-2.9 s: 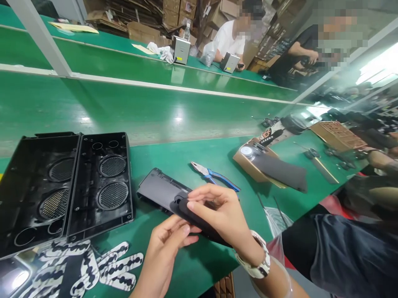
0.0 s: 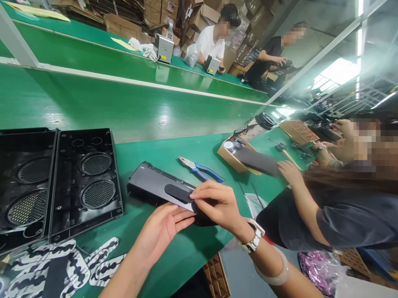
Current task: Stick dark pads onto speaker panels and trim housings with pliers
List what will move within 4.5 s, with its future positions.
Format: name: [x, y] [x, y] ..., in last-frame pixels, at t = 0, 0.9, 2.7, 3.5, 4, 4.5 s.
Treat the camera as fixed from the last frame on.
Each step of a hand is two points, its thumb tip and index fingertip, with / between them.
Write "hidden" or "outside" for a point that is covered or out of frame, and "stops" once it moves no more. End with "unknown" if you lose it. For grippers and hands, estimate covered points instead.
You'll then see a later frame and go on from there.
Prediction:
black plastic speaker housing: [173, 195] [172, 193] [171, 181] [169, 184] [168, 186] [178, 189]
blue-handled pliers: [200, 170] [200, 170] [200, 170] [198, 163] [202, 176] [251, 184]
right hand: [198, 196]/[190, 198] [196, 199]/[190, 200] [185, 199]/[185, 198] [205, 171]/[206, 168] [203, 180]/[202, 178] [261, 197]/[247, 192]

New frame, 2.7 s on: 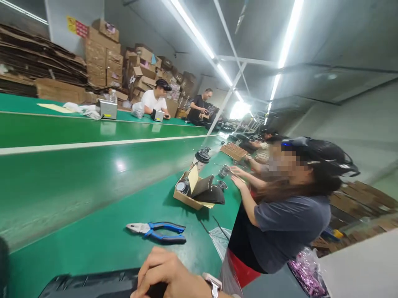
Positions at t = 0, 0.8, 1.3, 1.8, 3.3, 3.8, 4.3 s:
black plastic speaker housing: [109, 286] [109, 290] [109, 292] [126, 288] [118, 296] [115, 294] [112, 291]
blue-handled pliers: [157, 231] [153, 228] [162, 241] [203, 237] [148, 254] [153, 259] [157, 265]
right hand: outside [161, 237]/[162, 232] [162, 250]/[162, 245] [211, 253]/[202, 249] [161, 277]/[168, 273] unknown

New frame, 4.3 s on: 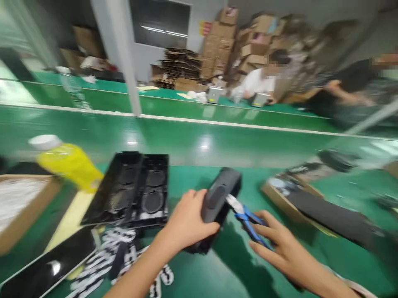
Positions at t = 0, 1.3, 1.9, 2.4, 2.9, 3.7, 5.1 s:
black plastic speaker housing: [215, 207] hidden hidden [221, 211] [220, 211] [224, 214] [223, 210]
blue-handled pliers: [247, 219] hidden hidden [250, 204] [256, 202] [256, 205] [261, 234]

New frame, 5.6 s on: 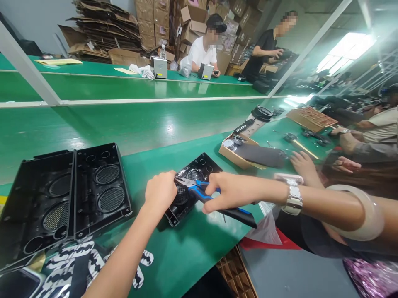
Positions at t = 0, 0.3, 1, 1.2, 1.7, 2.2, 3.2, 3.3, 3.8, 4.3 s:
black plastic speaker housing: [188, 189] [188, 189] [189, 186] [190, 185] [190, 183] [188, 205] [208, 223] [207, 222] [206, 218] [206, 219]
blue-handled pliers: [201, 190] [198, 188] [197, 190] [200, 196] [200, 200] [259, 195] [241, 191] stops
left hand: [169, 180]/[174, 180] [169, 180]/[174, 179] [169, 180]/[173, 181] [170, 180]/[174, 178] [171, 180]/[173, 178] [175, 192]/[169, 200] [209, 255]/[191, 208] [208, 254]/[191, 208] [202, 246]/[191, 208] unknown
right hand: [204, 211]/[223, 205] [202, 207]/[223, 194] [202, 206]/[217, 208] [206, 216]/[218, 214] [205, 218]/[222, 221] [253, 203]/[261, 213] [204, 244]/[200, 231] [204, 242]/[198, 229] [201, 235]/[200, 224] [213, 198]/[212, 201]

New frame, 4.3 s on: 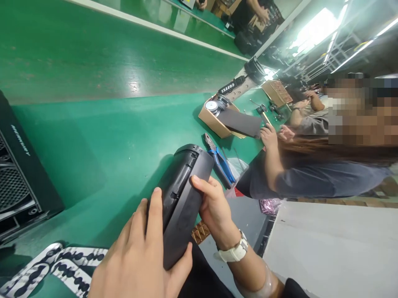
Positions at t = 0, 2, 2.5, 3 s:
black plastic speaker housing: [180, 203] [85, 186] hidden hidden
dark oval button pad: [188, 211] [55, 166] hidden hidden
right hand: [191, 177]/[188, 178] [146, 286]/[127, 156] unknown

